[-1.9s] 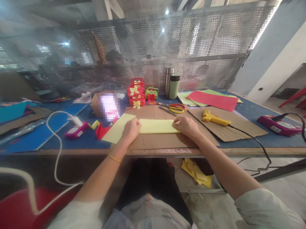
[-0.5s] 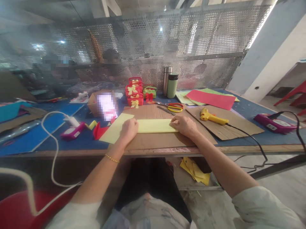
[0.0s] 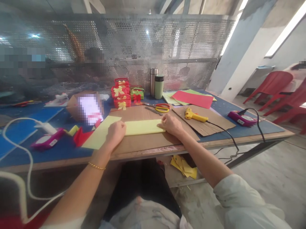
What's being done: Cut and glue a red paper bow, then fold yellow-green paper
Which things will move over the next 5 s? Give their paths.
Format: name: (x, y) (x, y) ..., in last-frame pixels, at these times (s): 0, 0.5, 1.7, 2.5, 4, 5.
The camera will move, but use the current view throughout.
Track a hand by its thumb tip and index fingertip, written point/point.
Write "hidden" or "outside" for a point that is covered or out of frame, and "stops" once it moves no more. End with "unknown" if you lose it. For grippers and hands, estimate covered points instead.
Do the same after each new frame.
left hand: (122, 127)/(125, 128) (122, 127)/(125, 128) (126, 127)/(130, 125) (125, 126)/(131, 125) (156, 128)/(157, 122) (156, 129)/(155, 124)
right hand: (159, 125)/(163, 121) (158, 124)/(163, 122) (159, 125)/(161, 120) (159, 125)/(158, 127) (163, 125)/(161, 128) (160, 124)/(160, 124)

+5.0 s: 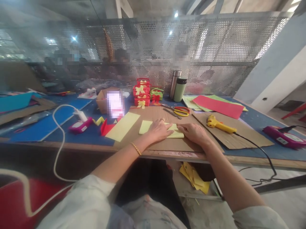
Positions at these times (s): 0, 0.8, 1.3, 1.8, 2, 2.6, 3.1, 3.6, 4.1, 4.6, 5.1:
left hand: (174, 131)/(172, 126) (170, 132)/(169, 125) (161, 137)/(161, 130) (158, 138)/(158, 129) (154, 135)/(154, 127) (141, 128)/(142, 133) (141, 128)/(141, 135) (146, 134)/(151, 135) (158, 131)/(153, 132) (156, 130)/(156, 127) (155, 129)/(156, 125)
right hand: (178, 127)/(177, 126) (176, 131)/(177, 130) (176, 131)/(177, 130) (177, 131)/(177, 128) (176, 131)/(177, 128) (176, 131)/(177, 127) (176, 131)/(177, 126) (176, 131)/(177, 128) (176, 131)/(177, 127) (179, 125)/(177, 124) (159, 149)/(159, 137)

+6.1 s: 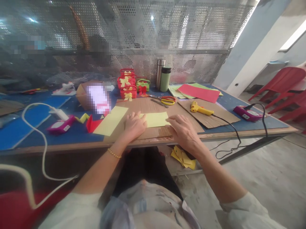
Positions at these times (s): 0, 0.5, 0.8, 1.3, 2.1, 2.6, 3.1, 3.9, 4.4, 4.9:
left hand: (144, 122)/(145, 117) (147, 121)/(145, 113) (153, 125)/(151, 127) (152, 129)/(147, 131) (137, 131)/(135, 131) (129, 131)/(128, 132) (128, 124)/(132, 123) (146, 125)/(146, 124) stops
right hand: (167, 126)/(164, 125) (157, 127)/(162, 128) (157, 127)/(162, 129) (158, 126)/(162, 128) (157, 126)/(162, 127) (157, 126)/(162, 128) (157, 127)/(162, 128) (152, 129)/(157, 131) (162, 128)/(169, 129) (170, 128)/(178, 128)

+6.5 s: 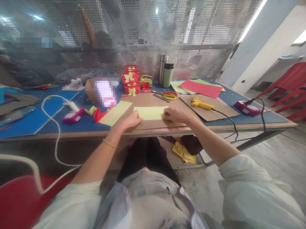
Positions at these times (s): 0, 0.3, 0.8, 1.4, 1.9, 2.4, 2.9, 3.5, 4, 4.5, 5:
wide yellow-green paper sheet: (152, 113) (151, 113) (151, 114) (151, 113) (151, 112) (150, 97) (149, 100) (152, 100) (153, 117) (151, 116) (152, 113)
left hand: (140, 120)/(138, 122) (132, 121)/(131, 123) (155, 126)/(153, 117) (156, 126)/(152, 117) (156, 126)/(151, 116) (133, 86)/(137, 91) (136, 99)/(137, 93) (137, 99)/(137, 93) (153, 141)/(153, 122) (144, 130)/(149, 124) (136, 119)/(138, 122)
right hand: (164, 118)/(165, 119) (163, 118)/(165, 119) (156, 120)/(164, 118) (174, 108)/(173, 110) (159, 111)/(162, 109) (159, 95)/(162, 99) (165, 94)/(162, 106) (165, 95)/(163, 94) (175, 114)/(175, 102) (171, 125)/(165, 126) (169, 120)/(169, 125)

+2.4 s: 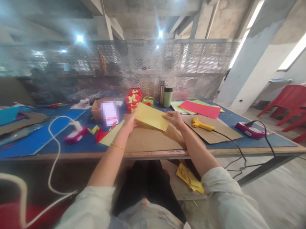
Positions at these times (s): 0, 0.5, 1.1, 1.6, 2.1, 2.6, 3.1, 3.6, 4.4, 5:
wide yellow-green paper sheet: (152, 117) (151, 120) (154, 120) (155, 138) (153, 137) (153, 133) stops
left hand: (137, 107)/(140, 111) (139, 119)/(140, 113) (140, 120)/(140, 114) (154, 165)/(155, 142) (146, 151)/(150, 145) (138, 140)/(139, 143) (140, 139)/(138, 140) (138, 139)/(136, 136) (139, 137)/(138, 139) (141, 138)/(138, 139)
right hand: (161, 115)/(164, 119) (166, 116)/(164, 126) (166, 116)/(164, 115) (177, 135)/(177, 123) (173, 147)/(168, 147) (171, 141)/(171, 147) (172, 140)/(173, 136) (175, 140)/(174, 136) (173, 139)/(172, 141) (170, 140)/(171, 141)

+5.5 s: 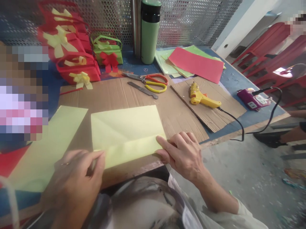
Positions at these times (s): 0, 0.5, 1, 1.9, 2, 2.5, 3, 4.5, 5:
left hand: (103, 154)/(101, 156) (100, 154)/(101, 158) (96, 159)/(99, 164) (98, 156)/(100, 163) (100, 156)/(100, 164) (99, 157)/(98, 161) (100, 155)/(103, 160) (114, 156)/(105, 161) (132, 155)/(110, 162)
right hand: (156, 151)/(158, 140) (157, 151)/(159, 141) (158, 153)/(159, 142) (159, 152)/(160, 141) (159, 152)/(160, 141) (159, 151)/(161, 140) (159, 152)/(160, 141) (162, 150)/(160, 142) unknown

